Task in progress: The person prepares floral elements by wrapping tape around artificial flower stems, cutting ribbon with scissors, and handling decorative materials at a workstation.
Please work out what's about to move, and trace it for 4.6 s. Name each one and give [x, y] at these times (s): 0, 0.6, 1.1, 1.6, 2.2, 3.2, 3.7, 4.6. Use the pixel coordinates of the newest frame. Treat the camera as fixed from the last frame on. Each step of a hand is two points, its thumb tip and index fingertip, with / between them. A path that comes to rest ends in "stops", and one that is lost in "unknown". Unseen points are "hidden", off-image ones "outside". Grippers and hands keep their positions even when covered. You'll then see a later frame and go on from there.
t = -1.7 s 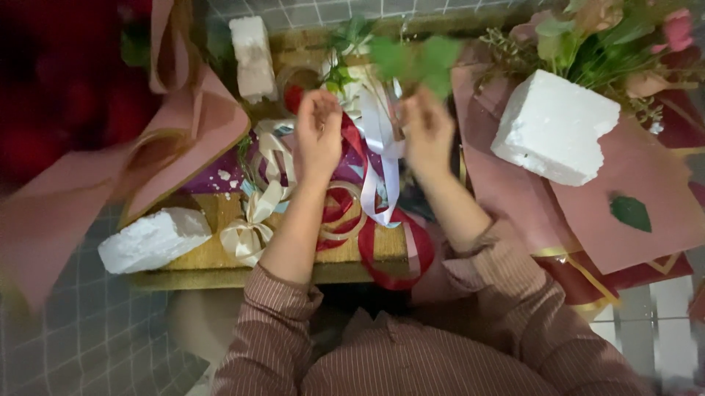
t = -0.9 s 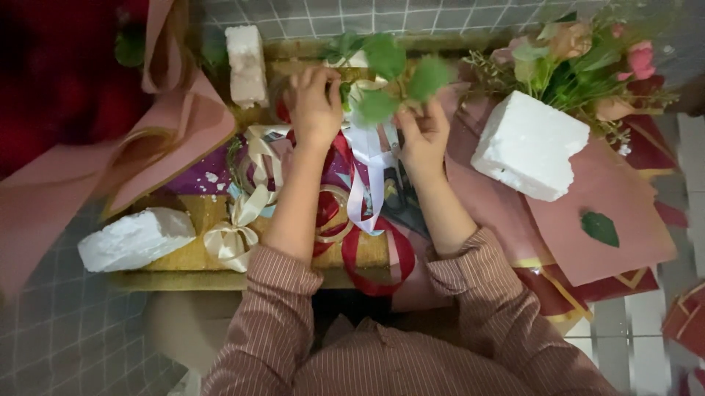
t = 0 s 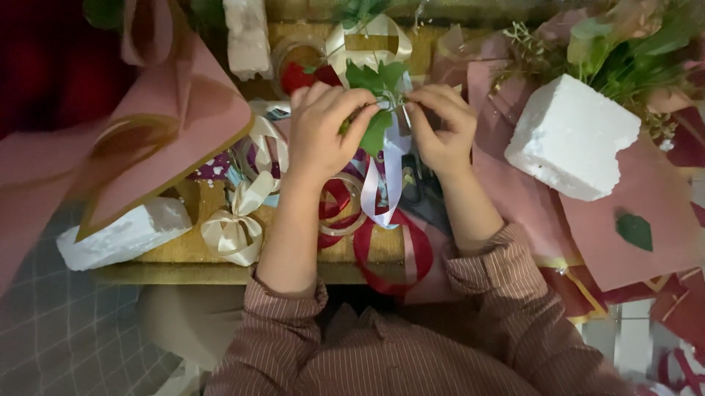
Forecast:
white artificial rose sprig with green leaves: [374, 97] [372, 94] [363, 95] [363, 94] [363, 96] [399, 61] [390, 56] [309, 77]
left hand: [374, 105]/[373, 99] [381, 99]/[377, 104] [366, 105]/[373, 106] [368, 105]/[374, 110] [371, 106]/[374, 113] [323, 81]/[317, 71] [383, 113]/[391, 110] [306, 72]/[313, 58]
right hand: [407, 99]/[407, 94] [407, 102]/[407, 103] [400, 105]/[403, 102] [403, 103]/[401, 103] [403, 104]/[398, 107] [407, 100]/[408, 103] [395, 100]/[393, 98] [344, 149]/[346, 130]

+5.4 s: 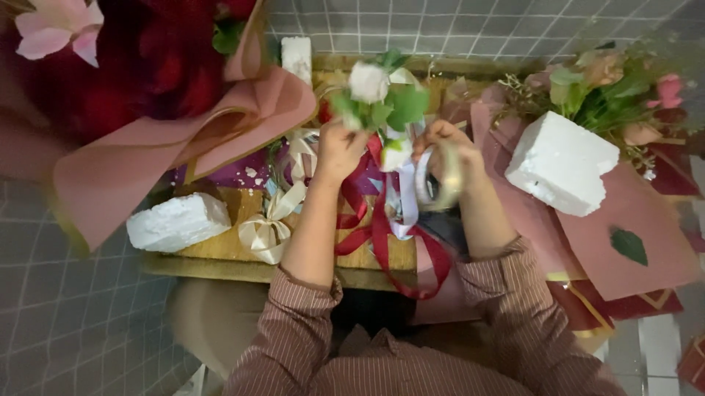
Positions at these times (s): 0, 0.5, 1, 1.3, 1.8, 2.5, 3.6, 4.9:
white artificial rose sprig with green leaves: [377, 108] [384, 115] [378, 112] [343, 77] [356, 89] [374, 93] [386, 97] [380, 92]
roll of clear tape: [438, 176] [455, 164] [441, 164] [439, 150] [419, 129] [407, 135] [406, 143] [404, 151]
left hand: [368, 129]/[366, 136] [375, 132]/[375, 141] [373, 136]/[367, 138] [354, 108]/[360, 118] [386, 129]/[380, 112] [394, 130]/[387, 116] [383, 126]/[384, 112] [373, 129]/[369, 111]
right hand: [448, 151]/[426, 133] [444, 142]/[440, 135] [435, 139]/[419, 134] [460, 131]/[434, 117] [443, 132]/[443, 126] [421, 146]/[412, 143] [417, 144]/[400, 143] [417, 154]/[404, 168]

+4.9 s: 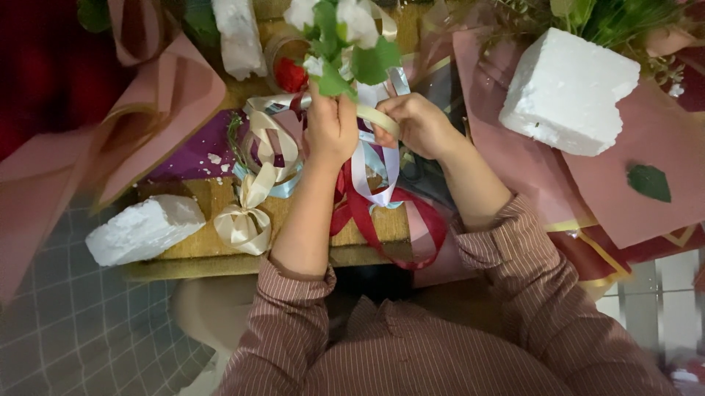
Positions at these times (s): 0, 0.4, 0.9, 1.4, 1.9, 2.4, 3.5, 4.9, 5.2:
white artificial rose sprig with green leaves: [339, 46] [333, 49] [317, 46] [321, 41] [297, 35] [347, 35] [376, 24] [392, 32] [406, 49]
roll of clear tape: [376, 119] [372, 119] [360, 133] [352, 134] [355, 112] [401, 95] [396, 114] [386, 118] [383, 146]
left hand: [340, 95]/[332, 72] [340, 93]/[334, 77] [329, 82]/[319, 70] [324, 84]/[319, 74] [309, 75]/[313, 68] [340, 76]/[359, 78] [377, 72]/[381, 64] [378, 83]/[387, 70] [383, 94]/[395, 80]
right hand: [393, 119]/[380, 137] [395, 130]/[380, 139] [379, 119]/[371, 113] [375, 120]/[378, 125] [411, 101]/[418, 94] [430, 60]/[443, 60] [413, 90]/[402, 98] [409, 80]/[441, 54] [407, 85]/[438, 51]

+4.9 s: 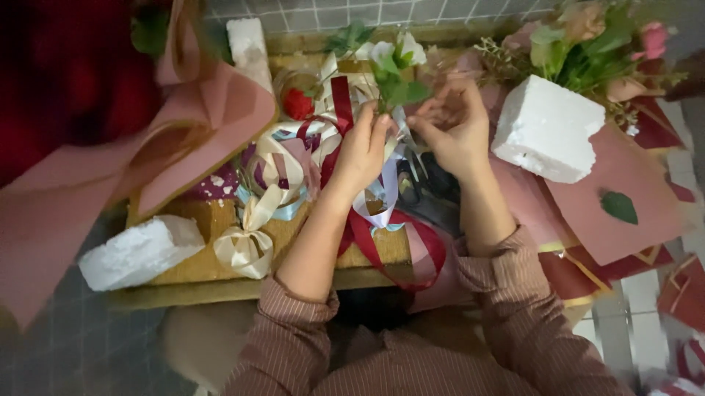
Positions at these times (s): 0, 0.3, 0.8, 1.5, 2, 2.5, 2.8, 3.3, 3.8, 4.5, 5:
white artificial rose sprig with green leaves: [395, 75] [411, 89] [389, 74] [387, 72] [398, 72] [418, 85] [408, 85] [395, 80] [390, 74] [386, 79] [374, 76]
roll of clear tape: [388, 147] [386, 172] [392, 168] [401, 160] hidden hidden hidden [405, 153] [399, 159] hidden hidden
black-handled scissors: [416, 160] [416, 160] [416, 160] [416, 160] [416, 160] [416, 160] [416, 160] [434, 155] [477, 159] [510, 166] [503, 160]
left hand: [382, 117]/[388, 106] [388, 126]/[397, 115] [383, 116]/[371, 100] [381, 118]/[404, 119] [391, 116]/[409, 112] [406, 125]/[420, 137] [404, 125]/[420, 131] [392, 125]/[415, 119] [385, 121]/[401, 115] [383, 122]/[400, 116] [375, 119]/[388, 112]
right hand: [411, 115]/[440, 95] [412, 119]/[441, 92] [400, 133]/[418, 125] [424, 113]/[443, 96] [424, 105]/[409, 108] [435, 110]/[426, 114] [420, 122]/[410, 120] [423, 178]/[439, 160] [491, 169]/[509, 171] [539, 186]/[509, 174] [519, 193]/[509, 165]

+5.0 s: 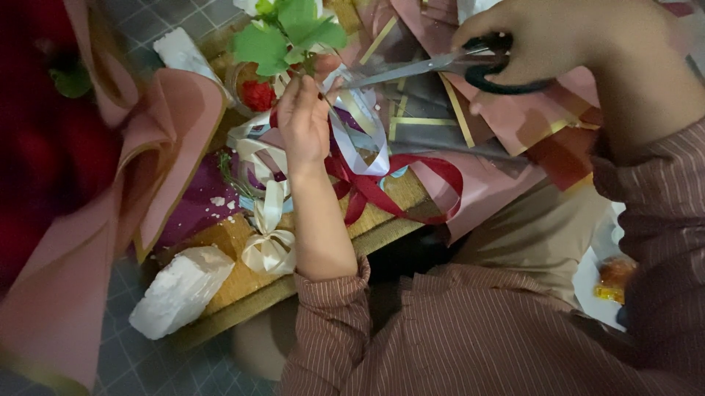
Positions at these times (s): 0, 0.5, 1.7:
white artificial rose sprig with green leaves: [286, 37] [287, 37] [263, 67]
black-handled scissors: [449, 64] [429, 74] [366, 121]
left hand: [309, 81]/[318, 68] [307, 85]/[326, 76] [288, 106]/[305, 102]
right hand: [480, 90]/[459, 67] [445, 87]/[461, 52] [333, 63]/[332, 65]

